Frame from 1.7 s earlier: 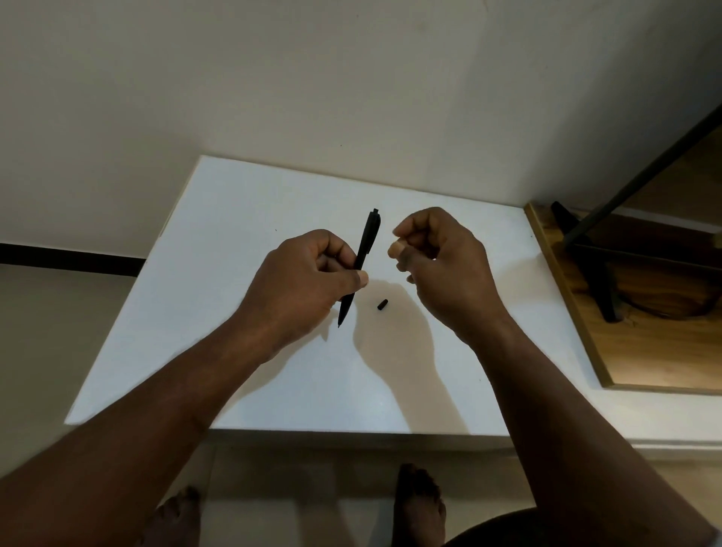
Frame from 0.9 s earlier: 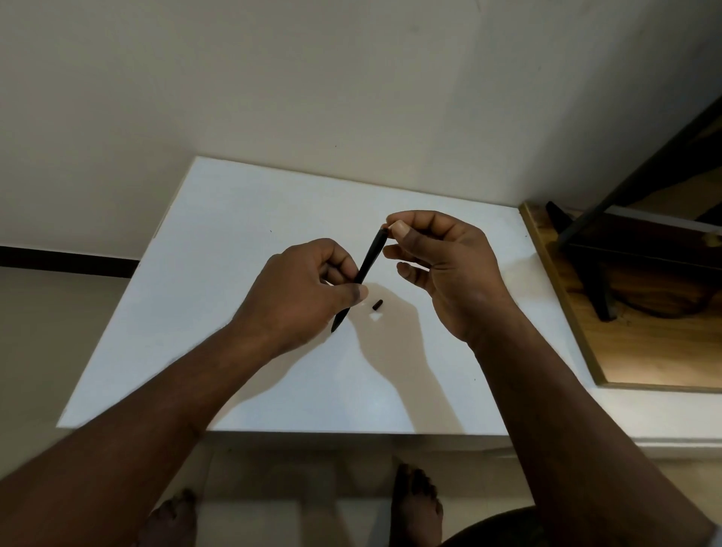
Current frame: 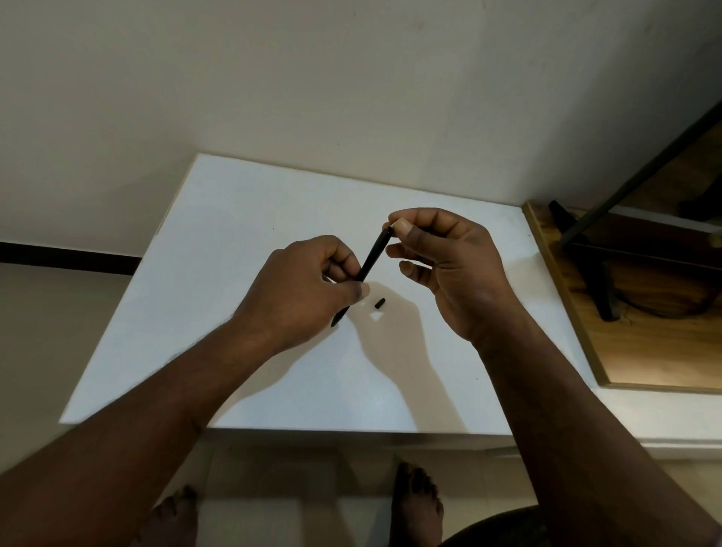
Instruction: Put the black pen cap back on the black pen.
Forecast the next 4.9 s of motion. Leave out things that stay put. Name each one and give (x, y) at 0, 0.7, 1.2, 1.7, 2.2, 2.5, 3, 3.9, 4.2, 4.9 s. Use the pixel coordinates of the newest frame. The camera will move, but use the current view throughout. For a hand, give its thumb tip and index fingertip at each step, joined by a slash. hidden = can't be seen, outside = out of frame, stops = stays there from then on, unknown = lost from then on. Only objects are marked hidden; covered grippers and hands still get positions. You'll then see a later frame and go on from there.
black pen: (362, 275) (362, 276) (355, 253) (348, 254) (349, 259) (345, 256) (341, 250) (346, 258) stops
small black pen cap: (380, 303) (380, 303) (380, 303) (380, 303) (380, 303) (380, 303) (380, 303) (380, 303) (380, 303) (384, 286)
left hand: (366, 285)/(355, 278) (366, 287)/(355, 280) (360, 256)/(357, 255) (348, 259)/(348, 256) (349, 265)/(348, 263) (348, 263)/(345, 258) (347, 256)/(343, 249) (349, 263)/(344, 260) stops
right hand: (399, 226)/(393, 222) (398, 232)/(394, 228) (407, 229)/(402, 226) (405, 233)/(398, 231) (402, 236)/(395, 232) (396, 239)/(392, 236) (404, 229)/(398, 212) (407, 226)/(397, 233) (391, 282)/(388, 279) (397, 280)/(389, 280)

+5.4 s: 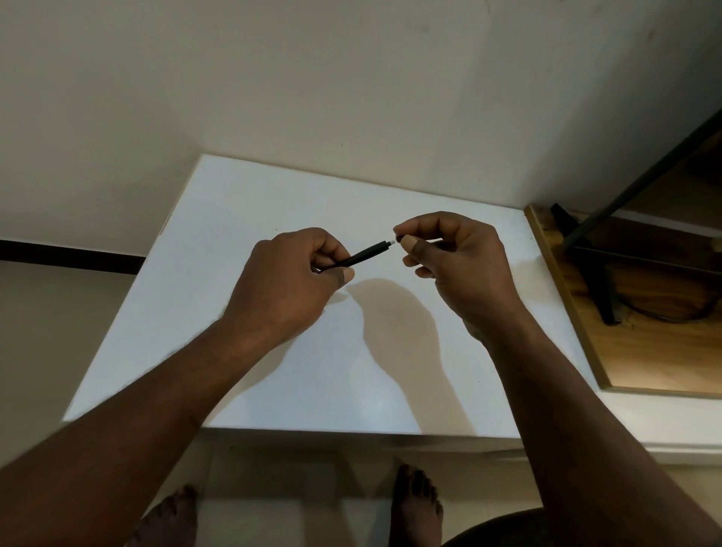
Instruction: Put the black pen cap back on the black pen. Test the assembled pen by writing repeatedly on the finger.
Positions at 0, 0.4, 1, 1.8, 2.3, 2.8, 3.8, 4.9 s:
black pen: (344, 263) (343, 262) (342, 263) (344, 262) (347, 265) (348, 263) (363, 264) (390, 296)
small black pen cap: (399, 238) (397, 241) (392, 243) (391, 249) (394, 251) (394, 247) (399, 229) (420, 239)
left hand: (347, 268)/(345, 266) (347, 268)/(345, 265) (347, 267)/(346, 265) (346, 265)/(345, 265) (352, 270)/(349, 267) (351, 267)/(347, 266) (360, 267)/(361, 274) (385, 314)/(387, 306)
right hand: (410, 239)/(400, 231) (407, 244)/(400, 231) (403, 245)/(396, 233) (397, 245)/(398, 247) (393, 234)/(398, 262) (401, 240)/(398, 245) (381, 235)/(384, 253) (427, 221)/(400, 264)

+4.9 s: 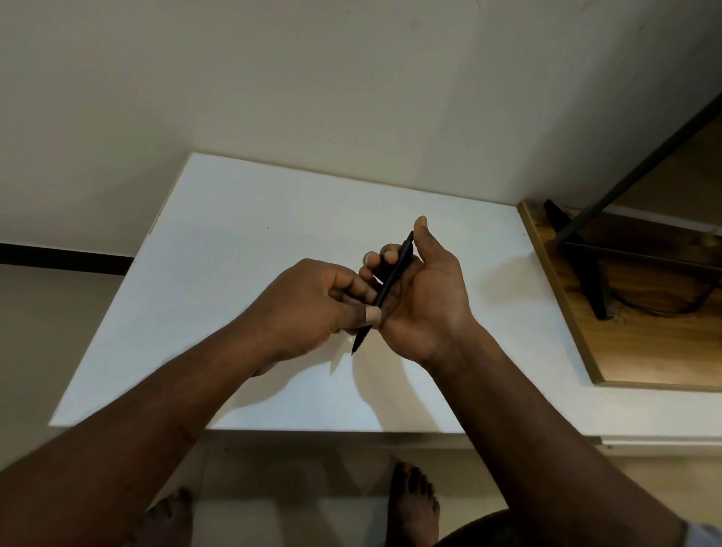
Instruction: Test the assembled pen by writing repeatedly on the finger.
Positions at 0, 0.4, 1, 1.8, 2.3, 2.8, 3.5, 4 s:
black pen: (382, 294) (417, 284) (424, 277) (436, 269) (441, 266) stops
small black pen cap: (411, 236) (451, 230) (463, 225) (482, 220) (489, 221) (490, 220) (487, 216) (493, 215)
left hand: (377, 312)/(380, 304) (344, 263)/(351, 271) (358, 277)/(357, 285) (361, 268)/(375, 297) (359, 261)/(374, 288) (369, 270)/(384, 299) stops
right hand: (419, 218)/(392, 261) (453, 216)/(433, 257) (458, 213)/(449, 256) (472, 212)/(465, 250) (481, 210)/(471, 250) stops

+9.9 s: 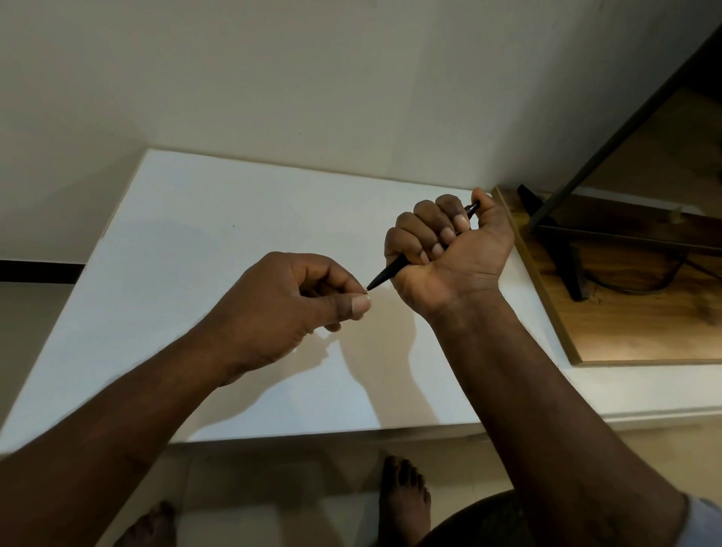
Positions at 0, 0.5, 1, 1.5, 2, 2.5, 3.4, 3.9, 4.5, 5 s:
black pen: (423, 247) (423, 245) (423, 244) (423, 244) (420, 244) (414, 243) (409, 244) (405, 246) stops
small black pen cap: (475, 206) (472, 206) (473, 205) (475, 203) (470, 194) (460, 189) (455, 190) (450, 192) stops
left hand: (367, 296)/(368, 295) (364, 294)/(361, 298) (364, 289)/(359, 296) (364, 295)/(359, 297) (364, 306)/(362, 293) (367, 305)/(363, 295) (359, 298)/(366, 306) (366, 301)/(354, 299) (368, 302)/(356, 307) (365, 303)/(347, 304)
right hand: (462, 194)/(457, 231) (459, 196)/(457, 231) (458, 196)/(457, 230) (463, 191)/(456, 231) (458, 184)/(452, 225) (449, 177)/(444, 227) (457, 169)/(435, 231) (454, 173)/(430, 232) stops

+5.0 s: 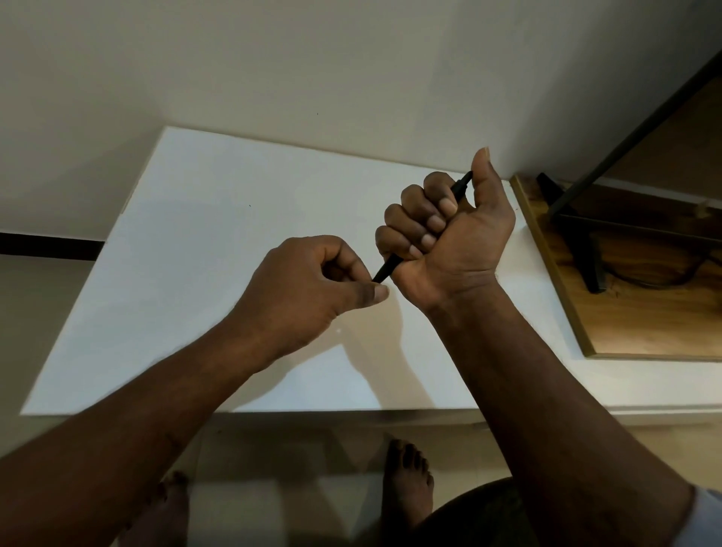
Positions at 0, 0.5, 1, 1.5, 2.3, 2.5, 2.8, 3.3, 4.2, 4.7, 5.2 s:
black pen: (420, 230) (419, 232) (437, 227) (438, 228) (435, 229) (436, 229) (438, 228) stops
small black pen cap: (468, 176) (467, 177) (490, 178) (491, 183) (489, 183) (489, 183) (491, 182) (496, 184) (496, 185) (494, 183) (501, 182)
left hand: (382, 285)/(363, 285) (375, 278)/(373, 291) (357, 250)/(368, 267) (362, 268)/(374, 274) (374, 288)/(382, 276) (374, 291)/(381, 279) (373, 290)/(380, 278) (369, 287)/(375, 278) (374, 285)/(380, 278) stops
right hand: (473, 155)/(447, 218) (468, 158)/(445, 219) (479, 166)/(470, 210) (481, 171)/(472, 211) (480, 168)/(468, 212) (478, 171)/(470, 213) (481, 170)/(471, 211) (488, 170)/(474, 212) (485, 173)/(478, 212) (482, 169)/(473, 212) (489, 169)/(478, 211)

